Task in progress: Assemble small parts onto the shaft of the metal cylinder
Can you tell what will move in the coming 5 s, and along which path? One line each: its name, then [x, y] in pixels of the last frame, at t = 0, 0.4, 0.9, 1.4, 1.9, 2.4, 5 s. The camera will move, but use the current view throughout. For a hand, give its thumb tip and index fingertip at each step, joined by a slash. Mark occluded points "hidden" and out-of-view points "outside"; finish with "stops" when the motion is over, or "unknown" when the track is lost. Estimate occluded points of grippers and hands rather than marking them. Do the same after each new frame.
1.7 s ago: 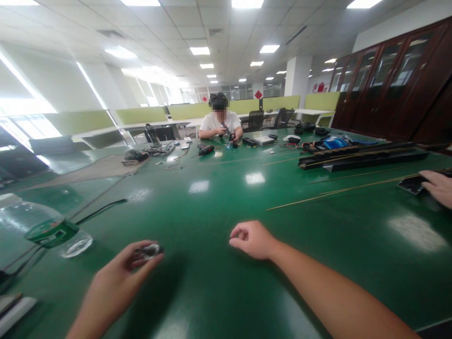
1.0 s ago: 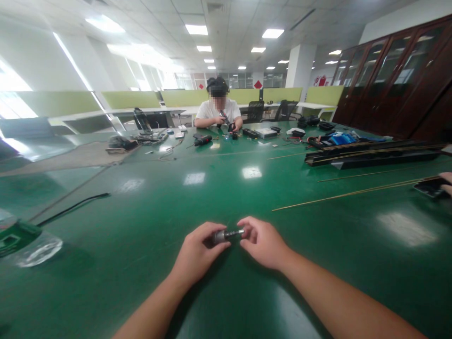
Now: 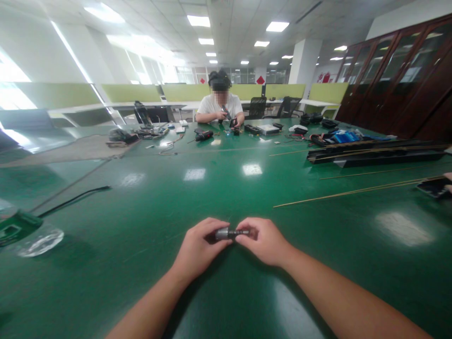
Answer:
left hand: [230, 238]/[230, 229] [230, 237]/[230, 228] [229, 237]/[230, 228] [227, 238]/[229, 228] [226, 234]/[223, 223] [225, 234]/[221, 224] unknown
right hand: [239, 238]/[236, 235] [239, 238]/[237, 235] [240, 238]/[237, 235] [239, 238]/[238, 236] [243, 227]/[242, 232] [247, 220]/[249, 232] [227, 268]/[236, 262]

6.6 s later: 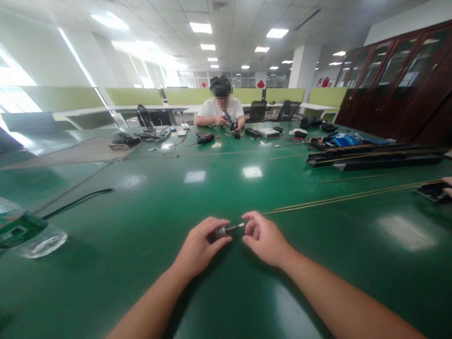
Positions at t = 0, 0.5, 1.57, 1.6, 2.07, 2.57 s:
right hand: [246, 239]/[242, 221] [245, 243]/[240, 227] [240, 239]/[237, 235] [240, 239]/[237, 235] [242, 234]/[240, 232] [245, 226]/[246, 228]

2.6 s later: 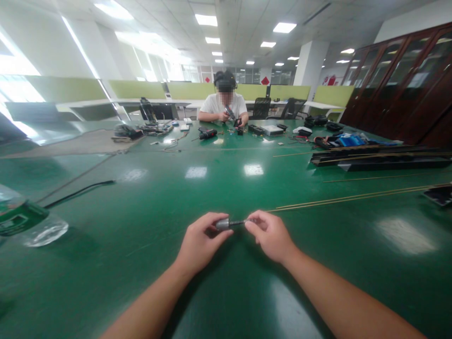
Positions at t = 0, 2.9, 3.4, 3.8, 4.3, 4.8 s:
metal cylinder with shaft (motor rotor): [223, 224] outside [121, 298] [188, 257] [231, 230] [232, 231]
right hand: [247, 223]/[247, 224] [230, 266]/[234, 261] [231, 267]/[234, 261] [232, 263]/[235, 259] [248, 235]/[242, 217] [244, 239]/[240, 231]

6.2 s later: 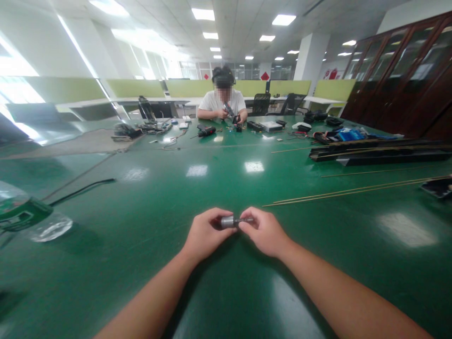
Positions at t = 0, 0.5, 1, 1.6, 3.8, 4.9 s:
metal cylinder with shaft (motor rotor): [228, 222] [227, 221] [226, 221] [227, 221] outside outside
left hand: [236, 228]/[234, 218] [235, 227]/[232, 216] [234, 227]/[232, 216] [234, 228]/[231, 217] [168, 289]/[169, 259] unknown
right hand: [241, 224]/[241, 223] [242, 222]/[242, 222] [242, 221]/[241, 221] [241, 223]/[241, 223] [233, 235]/[239, 242] [227, 260]/[233, 256]

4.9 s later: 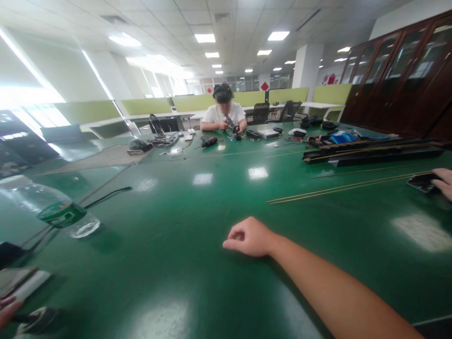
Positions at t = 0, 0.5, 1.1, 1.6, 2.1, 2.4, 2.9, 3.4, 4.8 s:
metal cylinder with shaft (motor rotor): [40, 320] [138, 253] [192, 216] [229, 214] stops
right hand: [223, 247]/[229, 246] [223, 249]/[229, 246] [231, 224]/[234, 226] [241, 221]/[238, 210] [241, 224]/[237, 211] [241, 224]/[236, 212] [239, 224]/[234, 217] [239, 223]/[235, 218] [238, 221]/[237, 219]

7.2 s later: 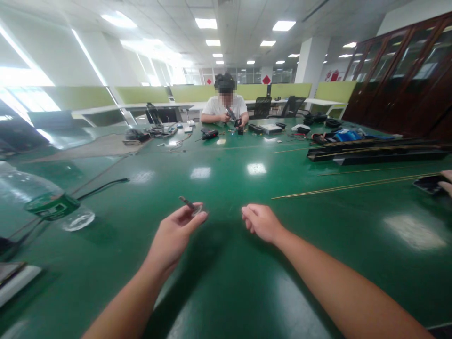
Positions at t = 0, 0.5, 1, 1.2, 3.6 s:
metal cylinder with shaft (motor rotor): [195, 211] [136, 251] outside outside hidden
right hand: [243, 209]/[245, 222] [243, 210]/[245, 223] [228, 247]/[237, 252] [226, 262]/[241, 263] [238, 209]/[245, 220]

